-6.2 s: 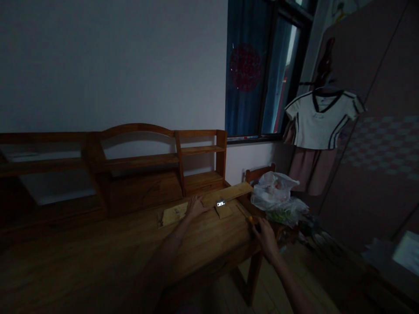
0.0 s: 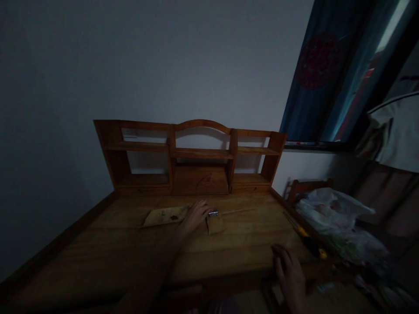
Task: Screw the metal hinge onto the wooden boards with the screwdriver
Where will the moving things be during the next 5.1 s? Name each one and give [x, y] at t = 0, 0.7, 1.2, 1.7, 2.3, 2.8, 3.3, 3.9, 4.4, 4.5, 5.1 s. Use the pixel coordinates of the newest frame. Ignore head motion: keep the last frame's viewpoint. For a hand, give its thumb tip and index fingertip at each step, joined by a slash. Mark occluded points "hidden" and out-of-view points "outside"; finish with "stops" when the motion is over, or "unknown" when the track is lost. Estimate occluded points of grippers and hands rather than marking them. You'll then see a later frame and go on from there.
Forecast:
yellow and black screwdriver: [306, 238] [306, 238] [301, 234] [273, 188] [227, 172] [226, 179] [222, 183] [219, 185] stops
right hand: [277, 256]/[274, 246] [242, 222]/[238, 214] [307, 244]/[310, 241] [270, 181]/[275, 181] [224, 167]/[227, 168] [223, 173]/[226, 174] [221, 176]/[223, 177] [218, 179]/[219, 177] [215, 179]/[218, 176] [214, 178]/[218, 176] [217, 182]/[215, 175]

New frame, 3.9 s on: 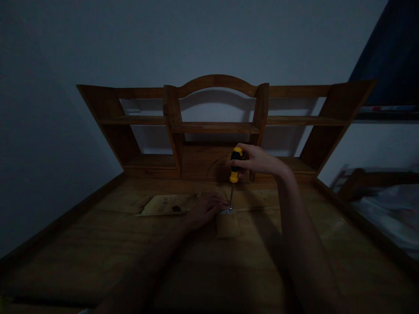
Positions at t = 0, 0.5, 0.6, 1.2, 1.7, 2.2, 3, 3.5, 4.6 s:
right hand: [232, 163]/[235, 160] [227, 163]/[233, 159] [225, 161]/[233, 159] [230, 167]/[228, 157] [228, 166]/[229, 157] [230, 163]/[230, 161] [227, 164]/[226, 157] [228, 165]/[227, 156] [227, 162]/[231, 159]

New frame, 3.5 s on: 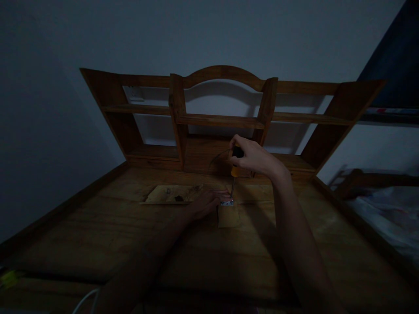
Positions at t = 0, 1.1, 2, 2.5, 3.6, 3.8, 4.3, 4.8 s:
yellow and black screwdriver: [235, 169] [237, 170] [237, 171] [235, 170] [236, 169] [235, 169] [236, 169] [240, 157]
right hand: [233, 158]/[232, 150] [232, 155]/[235, 153] [232, 157]/[232, 154] [232, 159]/[232, 151] [231, 156]/[233, 151] [233, 159]/[232, 150] [234, 160]/[230, 145] [242, 151]/[236, 134]

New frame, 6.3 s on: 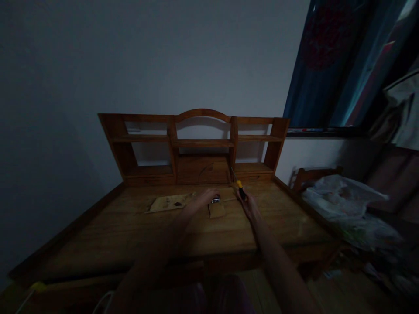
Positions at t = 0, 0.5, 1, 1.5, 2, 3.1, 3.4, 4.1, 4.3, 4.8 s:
left hand: [217, 197]/[220, 198] [216, 196]/[220, 196] [217, 194]/[217, 193] [209, 188]/[210, 191] [198, 212]/[193, 213] [208, 198]/[214, 199] [211, 198]/[212, 199] stops

